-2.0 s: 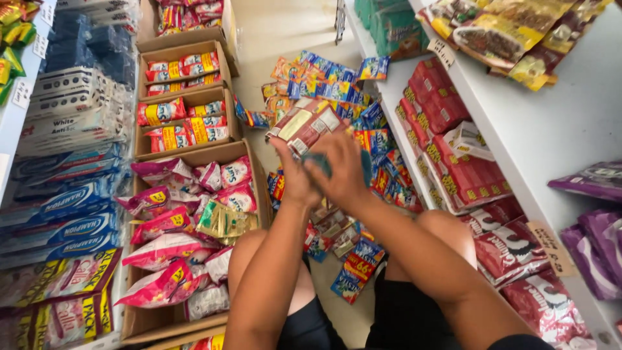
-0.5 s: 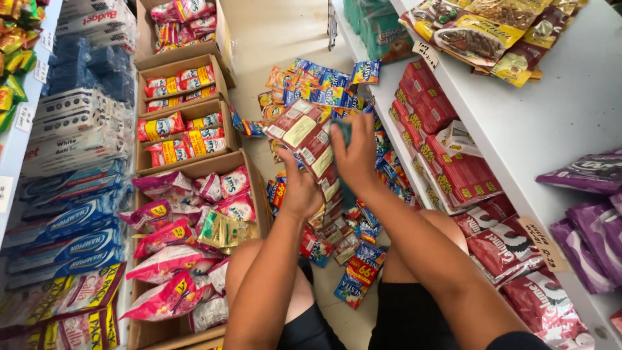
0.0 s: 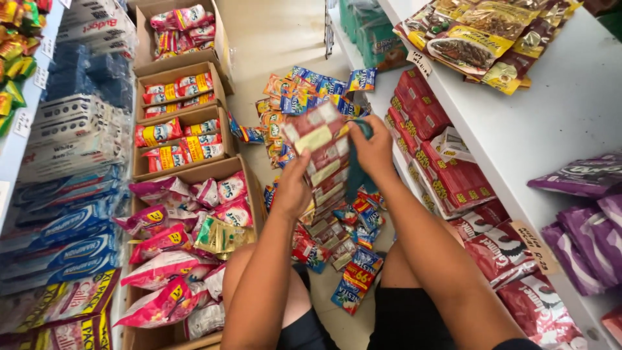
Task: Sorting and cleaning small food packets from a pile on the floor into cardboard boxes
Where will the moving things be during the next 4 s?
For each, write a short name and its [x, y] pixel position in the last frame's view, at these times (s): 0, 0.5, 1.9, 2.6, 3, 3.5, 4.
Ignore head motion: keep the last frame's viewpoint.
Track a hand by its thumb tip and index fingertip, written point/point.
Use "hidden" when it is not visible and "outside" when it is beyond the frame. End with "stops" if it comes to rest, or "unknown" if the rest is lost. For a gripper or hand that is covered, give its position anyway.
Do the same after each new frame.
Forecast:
teal cleaning cloth: [358, 156] [323, 153] [357, 154] [361, 181] [364, 199] [356, 198] [371, 235]
strip of yellow and maroon oyster sauce sachets: [321, 151] [329, 189] [324, 166] [330, 199] [328, 177] [315, 193] [310, 175]
left hand: [304, 152]/[315, 156] [294, 147]/[328, 136] [320, 162]/[320, 156] [298, 243]/[317, 224] [280, 162]/[283, 153] [305, 171]/[302, 163] [302, 176]/[295, 182]
right hand: [350, 125]/[355, 128] [308, 152]/[318, 143] [352, 123]/[357, 121] [341, 163]/[335, 171] [343, 187]/[339, 174] [334, 192]/[330, 179] [335, 167]/[313, 204]

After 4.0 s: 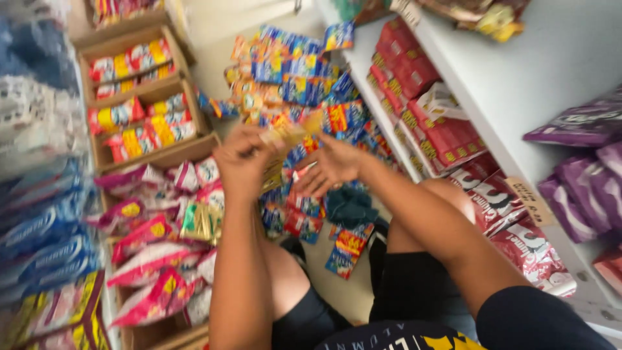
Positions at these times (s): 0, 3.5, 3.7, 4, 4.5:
teal cleaning cloth: [350, 206] [350, 206] [350, 206] [357, 160] [359, 185]
strip of yellow and maroon oyster sauce sachets: [287, 141] [274, 75] [288, 71] [294, 107] [307, 108]
left hand: [278, 144]/[272, 151] [250, 43]/[246, 43] [245, 36]/[241, 22] [254, 69]/[256, 63] [270, 97]/[272, 91]

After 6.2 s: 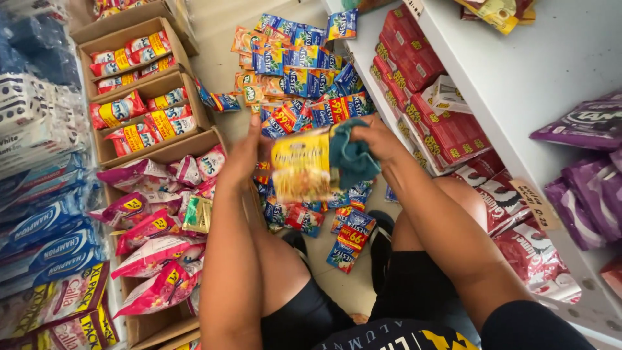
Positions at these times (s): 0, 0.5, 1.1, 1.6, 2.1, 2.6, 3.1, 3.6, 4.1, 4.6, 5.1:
teal cleaning cloth: [352, 154] [359, 137] [347, 169] [374, 119] [301, 97] [290, 124] [290, 122] [290, 120] [299, 115] [296, 122] [291, 145]
strip of yellow and maroon oyster sauce sachets: [302, 167] [291, 155] [297, 153] [296, 144] [307, 156] [319, 201] [318, 200] [312, 186] [318, 172] [295, 158] [283, 130]
left hand: [256, 118]/[273, 137] [276, 133]/[275, 136] [276, 141]/[280, 137] [290, 148]/[288, 128] [226, 134]/[301, 110] [209, 131]/[274, 120] [219, 129]/[274, 123] [226, 121]/[282, 128] [260, 125]/[316, 115] [218, 129]/[275, 117] [214, 128]/[267, 125]
right hand: [349, 142]/[347, 137] [360, 118]/[362, 114] [333, 146]/[329, 134] [367, 102]/[375, 85] [301, 119]/[294, 90] [280, 161]/[272, 127] [277, 155]/[269, 123] [284, 141]/[280, 115] [302, 118]/[305, 108] [288, 137]/[288, 116] [288, 158]/[288, 135]

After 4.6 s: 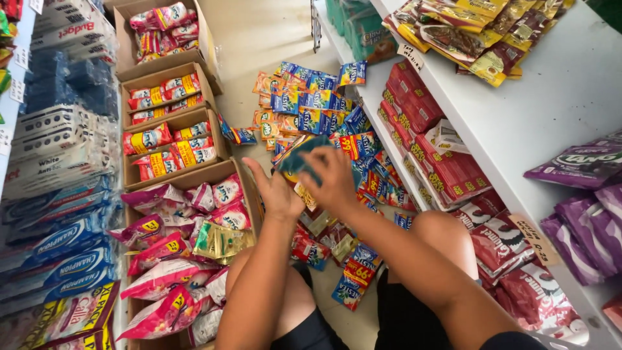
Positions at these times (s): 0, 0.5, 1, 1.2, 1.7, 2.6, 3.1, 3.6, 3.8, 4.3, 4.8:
teal cleaning cloth: [309, 157] [304, 177] [313, 173] [351, 163] [341, 187] [358, 185] [316, 142] [316, 150] [313, 157] [304, 174] [333, 148]
strip of yellow and maroon oyster sauce sachets: [306, 190] [297, 164] [292, 169] [298, 170] [308, 174] [263, 161] [315, 187] [318, 191] [303, 178] [304, 158] [334, 197]
left hand: [239, 161]/[290, 153] [235, 160]/[282, 159] [227, 164]/[276, 148] [228, 165]/[277, 149] [252, 159]/[306, 155] [201, 164]/[248, 138] [261, 164]/[318, 157] [266, 154]/[329, 158] [263, 154]/[302, 149] [249, 160]/[308, 146] [292, 160]/[347, 165]
right hand: [301, 170]/[302, 152] [299, 189]/[300, 168] [314, 174]/[316, 158] [350, 142]/[350, 137] [338, 156]/[335, 154] [346, 169]/[339, 154] [314, 156]/[314, 134] [316, 164]/[314, 146] [313, 173]/[314, 153] [304, 184]/[310, 165] [328, 146]/[331, 139]

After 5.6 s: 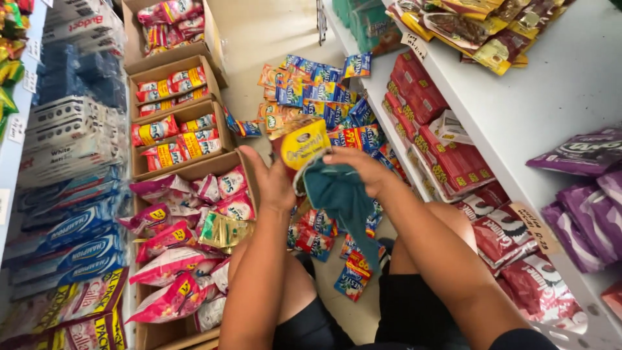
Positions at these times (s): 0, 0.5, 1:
strip of yellow and maroon oyster sauce sachets: [304, 151] [313, 175] [277, 159]
left hand: [238, 149]/[299, 128] [267, 143]/[310, 155] [197, 151]/[245, 122]
right hand: [327, 156]/[321, 146] [329, 164]/[324, 157] [337, 186]/[327, 168]

